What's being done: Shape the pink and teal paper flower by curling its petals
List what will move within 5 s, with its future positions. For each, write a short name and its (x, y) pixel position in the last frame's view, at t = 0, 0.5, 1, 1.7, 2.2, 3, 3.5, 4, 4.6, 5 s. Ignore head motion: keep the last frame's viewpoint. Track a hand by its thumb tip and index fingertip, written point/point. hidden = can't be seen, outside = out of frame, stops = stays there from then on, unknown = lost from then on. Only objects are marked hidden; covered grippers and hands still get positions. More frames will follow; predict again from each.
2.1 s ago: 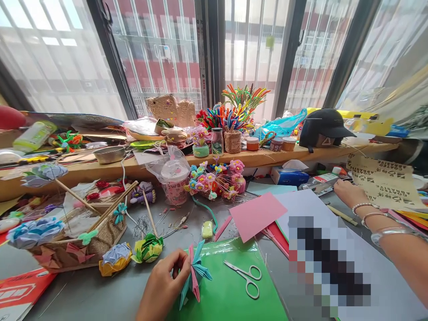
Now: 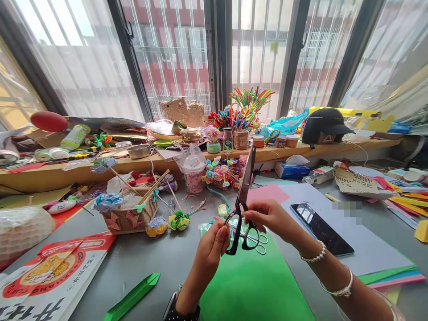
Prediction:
pink and teal paper flower: (226, 234) (226, 234) (226, 234) (230, 233) (229, 239) (232, 237) (216, 217) (211, 214) stops
large black-handled scissors: (242, 205) (231, 197) (245, 203) (271, 205) (276, 217) (280, 229) (263, 220) (254, 226) stops
left hand: (226, 227)/(228, 240) (221, 220)/(222, 237) (227, 224)/(226, 223) (224, 227)/(224, 221) (225, 228)/(227, 233) (230, 238)/(225, 227) (214, 218)/(202, 205) stops
right hand: (243, 213)/(245, 223) (246, 237)/(234, 223) (250, 227)/(248, 233) (267, 222)/(266, 214) (286, 233)/(288, 234) (292, 248)/(297, 245) (279, 243)/(275, 233) (277, 250)/(268, 240) (277, 248)/(266, 240) (273, 246)/(264, 240)

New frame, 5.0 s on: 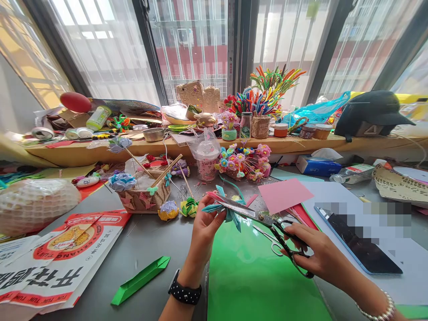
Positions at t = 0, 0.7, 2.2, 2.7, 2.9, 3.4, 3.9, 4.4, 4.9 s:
pink and teal paper flower: (225, 206) (224, 206) (212, 206) (212, 206) (212, 206) (215, 209) (215, 209) (215, 210) (219, 210)
large black-handled scissors: (270, 221) (270, 223) (257, 248) (256, 252) stops
left hand: (225, 211)/(215, 194) (225, 210)/(215, 195) (216, 206)/(207, 198) (216, 205)/(207, 200) (215, 206)/(207, 200) (218, 207)/(210, 203) (218, 207)/(210, 204) (218, 207)/(210, 203) (222, 208)/(214, 204)
right hand: (293, 248)/(283, 240) (289, 249)/(284, 245) (270, 283)/(282, 283) (263, 281)/(281, 284) (261, 281)/(280, 284) (260, 292)/(283, 287) (253, 284)/(282, 283) (254, 279)/(281, 282) (259, 294)/(283, 288)

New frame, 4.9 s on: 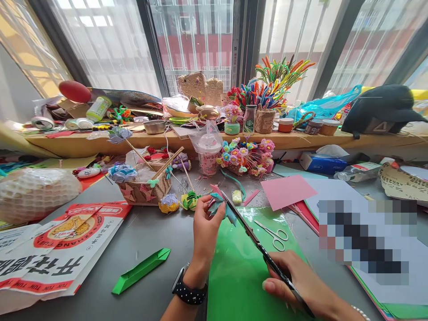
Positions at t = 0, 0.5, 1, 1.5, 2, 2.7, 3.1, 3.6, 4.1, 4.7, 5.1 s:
pink and teal paper flower: (221, 204) (221, 205) (224, 201) (219, 207) (208, 203) (210, 203) (228, 208) (248, 206) (252, 208) (250, 207) (255, 209)
large black-handled scissors: (261, 249) (261, 249) (267, 233) (285, 209) (259, 204) (253, 193) (249, 188) stops
left hand: (224, 203)/(216, 198) (224, 203)/(217, 199) (226, 203)/(221, 196) (223, 202)/(220, 200) (212, 199)/(209, 192) (213, 199)/(208, 189) (232, 206)/(226, 192) (247, 217)/(238, 194) (251, 215)/(244, 202) (255, 217)/(243, 205) (264, 226)/(249, 209)
right hand: (261, 289)/(285, 283) (253, 273)/(282, 278) (263, 257)/(284, 266) (285, 223)/(289, 229) (271, 217)/(268, 215) unknown

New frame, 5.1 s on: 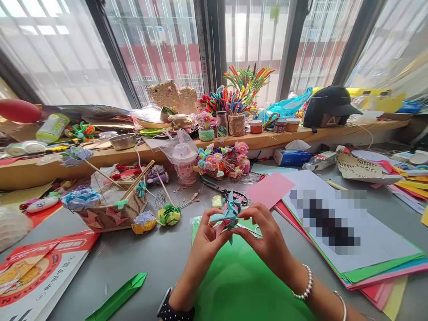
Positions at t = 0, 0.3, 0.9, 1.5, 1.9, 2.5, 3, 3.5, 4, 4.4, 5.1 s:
pink and teal paper flower: (228, 214) (230, 215) (227, 215) (228, 210) (216, 222) (216, 221) (221, 222) (224, 219) (226, 232) (227, 230) (228, 224)
left hand: (236, 230)/(223, 215) (236, 229)/(223, 217) (228, 230)/(219, 215) (214, 220)/(214, 205) (229, 232)/(216, 201) (225, 226)/(218, 209) (225, 228)/(220, 211) (222, 225)/(215, 213) (223, 228)/(230, 222) (222, 228)/(231, 221) (222, 229)/(230, 218)
right hand: (237, 227)/(238, 221) (245, 219)/(246, 224) (248, 220)/(242, 219) (243, 216)/(241, 217) (234, 225)/(233, 229) (241, 217)/(241, 224) (234, 236)/(228, 229) (239, 221)/(236, 219) (235, 229)/(232, 228) (236, 227)/(232, 226) (236, 229)/(228, 224)

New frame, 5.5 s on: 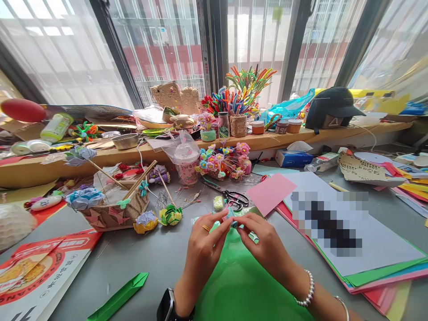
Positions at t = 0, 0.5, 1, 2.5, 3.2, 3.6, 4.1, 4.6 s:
pink and teal paper flower: (230, 220) (231, 221) (232, 222) (233, 223) (234, 226) stops
left hand: (225, 229)/(234, 220) (227, 231)/(233, 224) (228, 231)/(235, 228) (228, 231)/(239, 228) (230, 234)/(240, 229) (230, 234)/(240, 231) (233, 236)/(242, 237) (231, 235)/(237, 235)
right hand: (240, 228)/(229, 221) (241, 228)/(231, 225) (242, 227)/(233, 224) (243, 230)/(235, 231) (245, 232)/(238, 234) (244, 234)/(235, 233) (245, 238)/(240, 240) (243, 234)/(240, 237)

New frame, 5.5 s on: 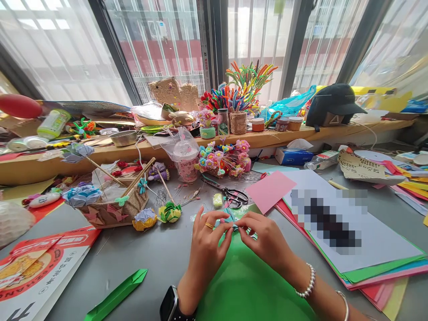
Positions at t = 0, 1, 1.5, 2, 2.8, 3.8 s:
left hand: (229, 228)/(234, 227) (226, 225)/(230, 226) (226, 227)/(228, 229) (227, 229)/(231, 232) (230, 232)/(233, 237) (218, 218)/(208, 213)
right hand: (241, 226)/(234, 228) (238, 226)/(230, 227) (239, 227)/(232, 230) (240, 228)/(234, 233) (242, 230)/(237, 237) (237, 224)/(238, 233)

